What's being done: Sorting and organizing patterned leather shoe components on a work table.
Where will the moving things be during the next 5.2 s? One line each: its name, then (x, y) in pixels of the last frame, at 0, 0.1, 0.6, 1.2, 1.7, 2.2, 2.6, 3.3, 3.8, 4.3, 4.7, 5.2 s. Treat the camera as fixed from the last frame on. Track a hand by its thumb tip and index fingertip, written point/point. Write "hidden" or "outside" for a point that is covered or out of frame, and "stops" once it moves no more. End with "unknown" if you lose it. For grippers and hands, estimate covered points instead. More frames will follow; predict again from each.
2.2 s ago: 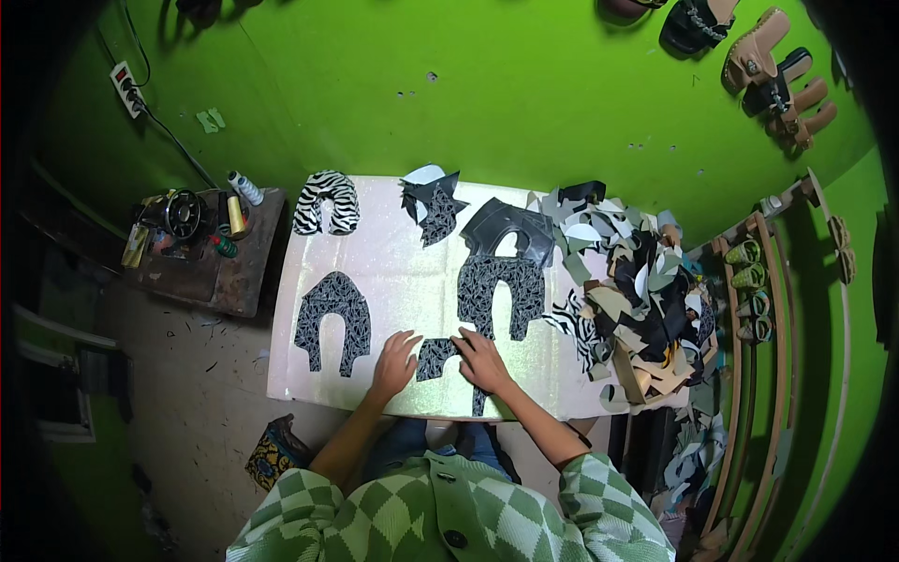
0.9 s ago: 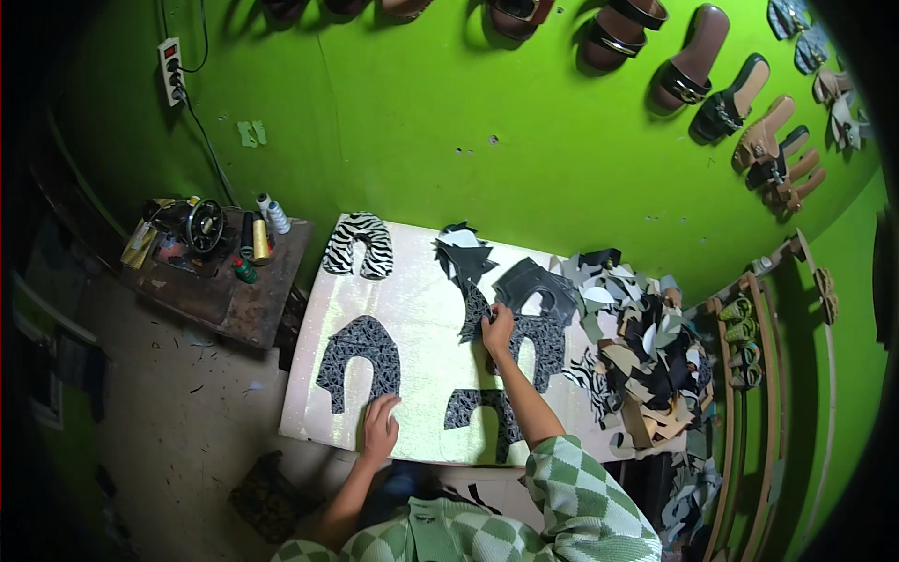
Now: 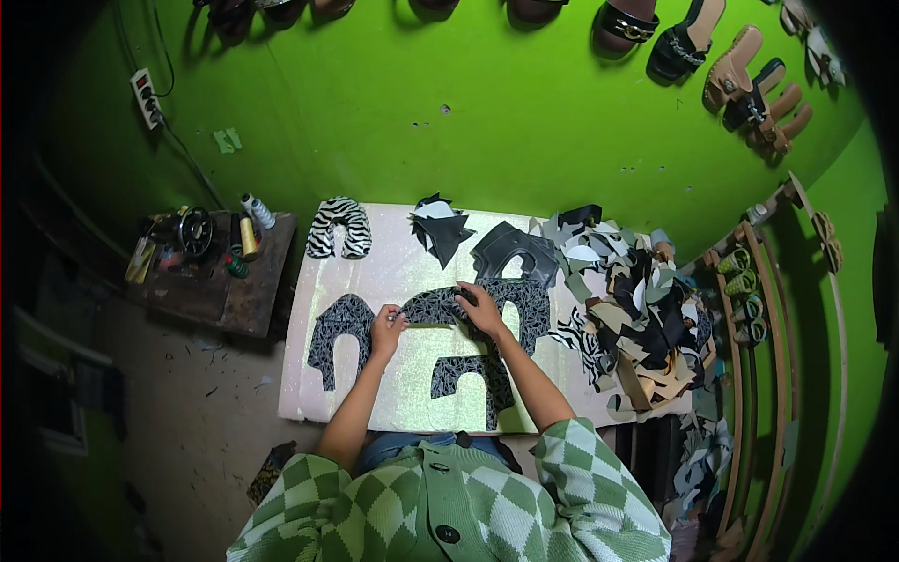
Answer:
patterned U-shaped leather upper: (471, 365) (471, 365) (471, 365) (471, 365) (465, 366) (463, 366) (443, 376) stops
patterned leather toe cap: (433, 306) (433, 320) (462, 341) (459, 346) (460, 347) (459, 348) (440, 356) stops
left hand: (403, 315)/(400, 310) (408, 326)/(405, 322) (441, 354)/(435, 347) (434, 358)/(424, 352) (433, 360)/(424, 353) (436, 363)/(427, 367) (418, 372)/(412, 376) (427, 396)/(432, 376) (430, 394)/(434, 373) (432, 394)/(436, 374) (430, 395)/(435, 376) (423, 390)/(426, 374)
right hand: (457, 299)/(457, 288) (451, 308)/(450, 300) (489, 350)/(492, 350) (487, 350)/(492, 351) (485, 353)/(493, 353) (486, 355)/(500, 354) (470, 365)/(481, 364) (461, 383)/(451, 367) (460, 386)/(446, 371) (460, 384)/(452, 369) (463, 387)/(454, 370) (471, 383)/(461, 371)

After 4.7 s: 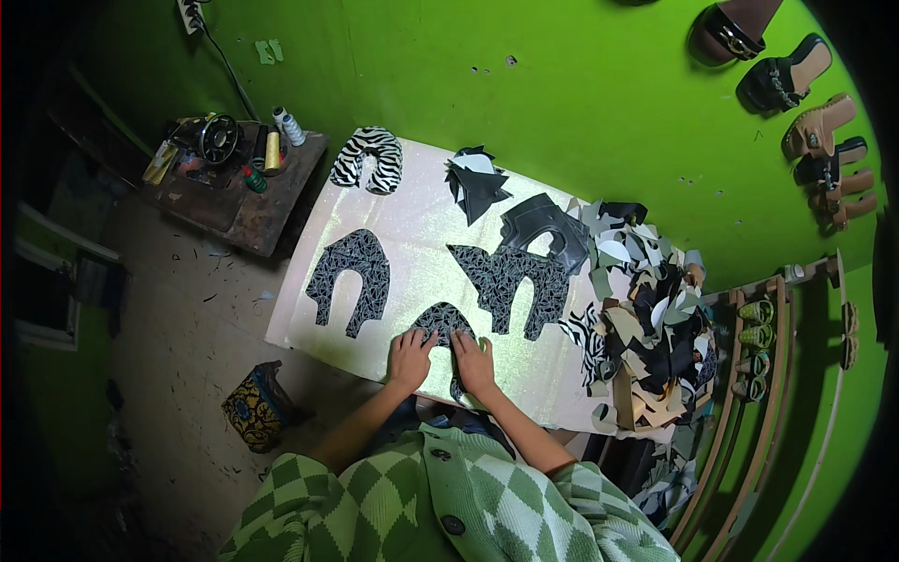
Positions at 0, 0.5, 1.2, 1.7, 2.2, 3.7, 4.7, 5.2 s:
patterned U-shaped leather upper: (442, 337) (442, 337) (441, 335) (440, 336) (390, 299) (356, 267) stops
patterned leather toe cap: (442, 316) (442, 316) (442, 315) (443, 315) (393, 274) (366, 247) stops
left hand: (425, 352)/(436, 335) (420, 345)/(427, 330) (415, 327)/(405, 323) (414, 328)/(407, 324) (359, 290)/(359, 285) (336, 256)/(326, 247) (341, 270)/(346, 258) (342, 280)/(351, 265)
right hand: (460, 353)/(456, 333) (469, 351)/(463, 335) (470, 332)/(477, 335) (468, 335)/(474, 336) (424, 294)/(422, 293) (387, 269)/(391, 270) (376, 280)/(372, 266) (381, 282)/(373, 267)

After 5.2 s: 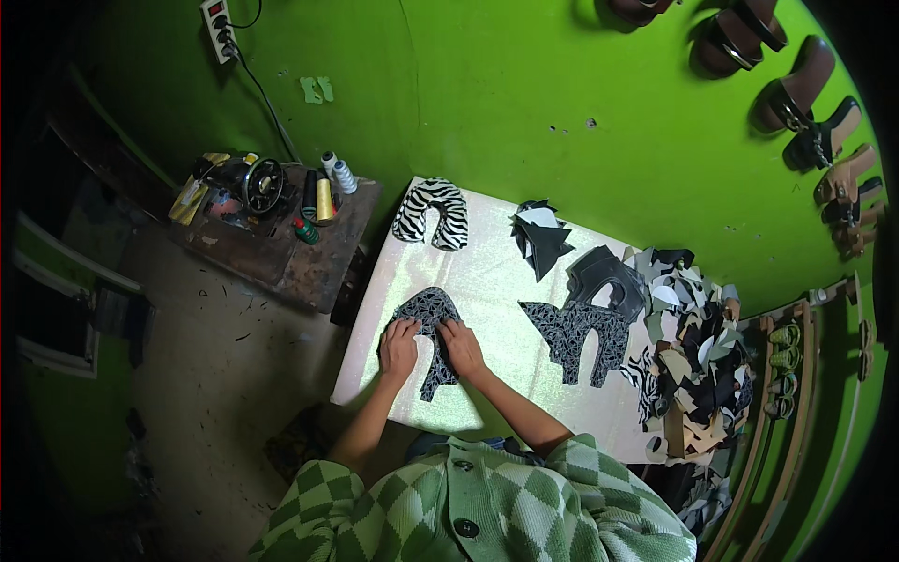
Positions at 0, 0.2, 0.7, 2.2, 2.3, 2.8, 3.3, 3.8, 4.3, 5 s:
patterned leather toe cap: (539, 318) (539, 318) (539, 318) (539, 318) (539, 318) (539, 318) (540, 315) (529, 317) (551, 360) (551, 376)
patterned U-shaped leather upper: (594, 319) (594, 319) (592, 319) (559, 374) (559, 375) (554, 387) (547, 392) (554, 397) stops
left hand: (410, 337)/(418, 322) (414, 331)/(418, 318) (504, 334)/(512, 323) (530, 355)/(523, 345) (528, 359)/(522, 348) (519, 385)/(518, 374) (524, 326)/(519, 306) (512, 304)/(506, 291) (513, 351)/(510, 347) (524, 374)/(516, 366)
right hand: (450, 339)/(441, 323) (473, 341)/(459, 319) (573, 359)/(586, 346) (565, 419)/(565, 413) (567, 416)/(567, 411) (565, 398)/(577, 392) (561, 405)/(569, 403) (565, 415)/(579, 403) (557, 391)/(564, 376) (566, 391)/(571, 387)

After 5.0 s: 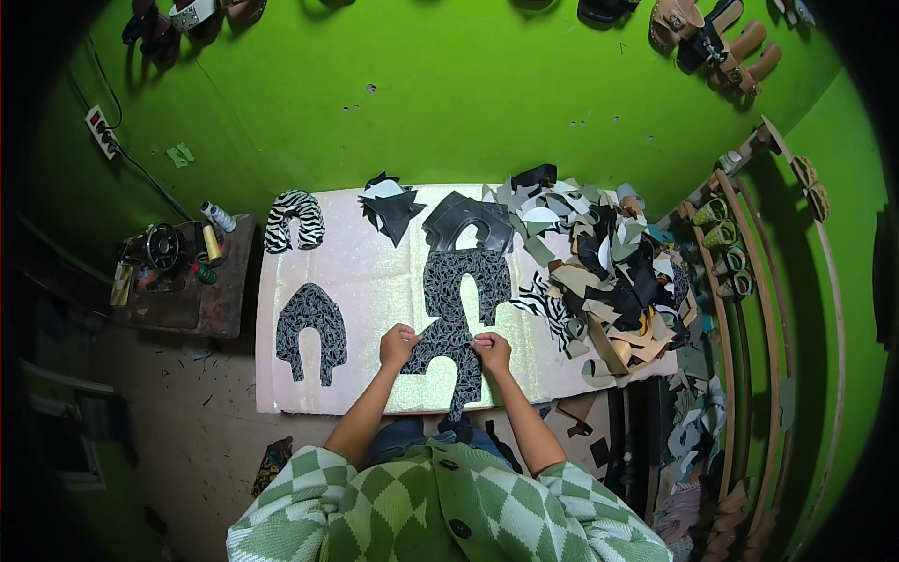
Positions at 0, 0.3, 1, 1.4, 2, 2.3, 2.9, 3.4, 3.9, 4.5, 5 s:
patterned leather toe cap: (444, 332) (445, 332) (445, 331) (445, 331) (445, 331) (445, 331) (445, 331) (445, 331) (447, 331) (445, 332) (425, 326)
patterned U-shaped leather upper: (444, 350) (444, 350) (444, 350) (444, 350) (444, 350) (444, 350) (444, 350) (444, 350) (443, 350) (442, 352) (424, 346)
left hand: (420, 339)/(410, 334) (421, 338)/(410, 334) (425, 350)/(430, 342) (429, 360)/(436, 341) (435, 366)/(439, 343) (439, 367)/(439, 342) (443, 370)/(442, 343) (443, 368)/(443, 344) (420, 335)/(414, 331) (422, 343)/(413, 339) (403, 342)/(399, 338)
right hand: (471, 343)/(475, 338) (470, 344)/(476, 342) (463, 353)/(457, 342) (460, 360)/(449, 341) (475, 364)/(469, 346) (470, 363)/(467, 344) (468, 364)/(461, 346) (463, 364)/(456, 346) (472, 341)/(478, 333) (469, 351)/(478, 347) (451, 338)/(457, 340)

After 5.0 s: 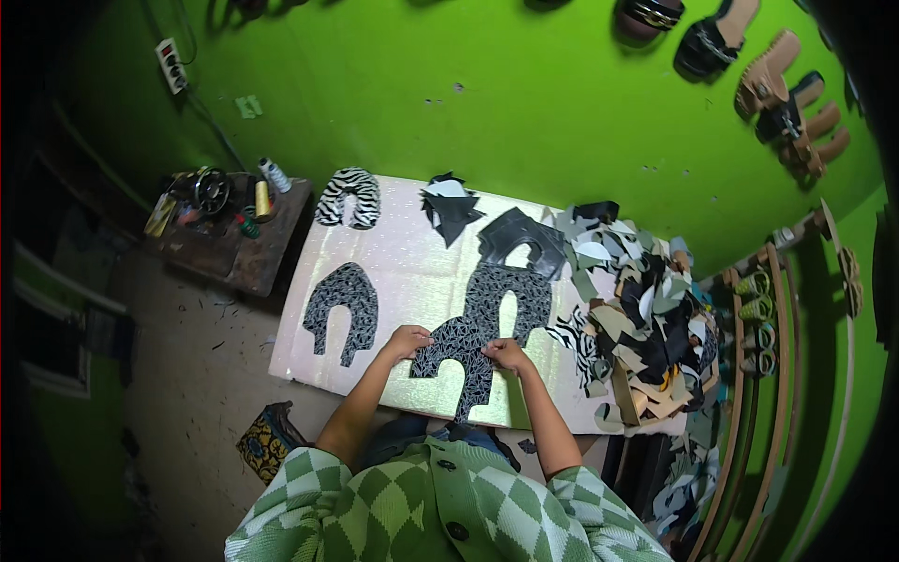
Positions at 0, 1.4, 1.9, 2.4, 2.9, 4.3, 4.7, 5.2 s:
patterned leather toe cap: (459, 332) (353, 278) stops
patterned U-shaped leather upper: (454, 351) (347, 298) stops
patterned U-shaped leather upper: (511, 280) (511, 280) (511, 280) (511, 280) (511, 280) (510, 282) (511, 280) (476, 296)
left hand: (434, 342)/(431, 337) (332, 293)/(326, 288) (327, 291)/(319, 285) (340, 301)/(339, 292) (335, 306)/(339, 295) (484, 311)/(472, 302) (483, 306)/(482, 300) (439, 322)/(433, 315)
right hand: (481, 349)/(486, 353) (377, 297)/(387, 293) (378, 298)/(384, 293) (370, 306)/(366, 297) (375, 306)/(368, 297) (530, 312)/(547, 303) (527, 308)/(548, 292) (511, 312)/(513, 306)

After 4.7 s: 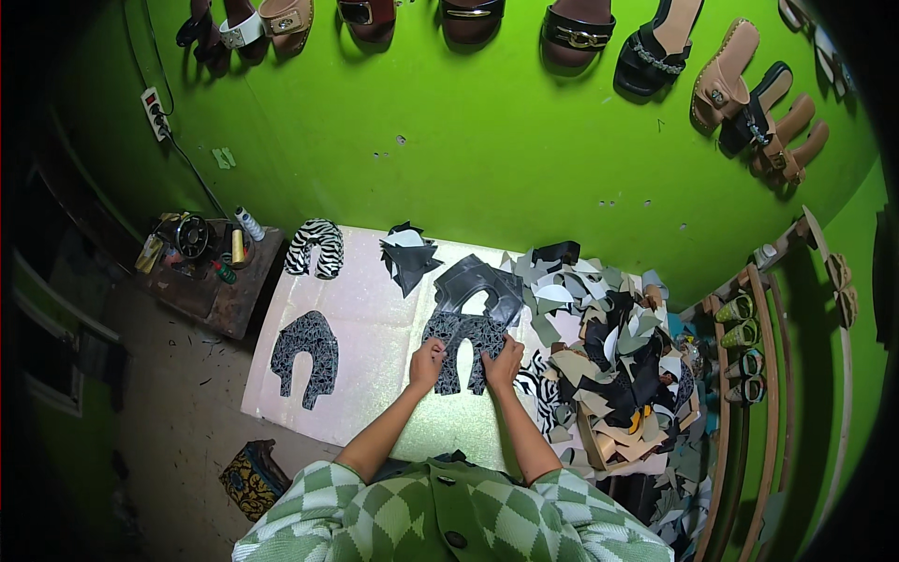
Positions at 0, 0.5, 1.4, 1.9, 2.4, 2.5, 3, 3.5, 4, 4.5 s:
patterned U-shaped leather upper: (465, 327) (429, 344) (399, 369) stops
bunch of black leather toe caps: (410, 263) (410, 263) (410, 263) (413, 265) (396, 276) (397, 283) (400, 296) (403, 300) (429, 327) (438, 321)
left hand: (441, 354)/(439, 348) (398, 369)/(392, 362) (378, 357)/(374, 345) (388, 334)/(385, 325) (385, 334)/(382, 325) (386, 333)/(383, 325) (382, 324)/(381, 316) (388, 311)/(387, 307) (392, 331)/(388, 319) (394, 299)/(389, 295)
right hand: (487, 354)/(508, 337) (469, 359)/(471, 353) (435, 346)/(439, 337) (429, 251)/(436, 242) (417, 275)/(412, 266) (420, 287)/(411, 278) (404, 310)/(408, 290) (404, 308)/(411, 294) (432, 328)/(441, 318) (449, 344)/(464, 320)

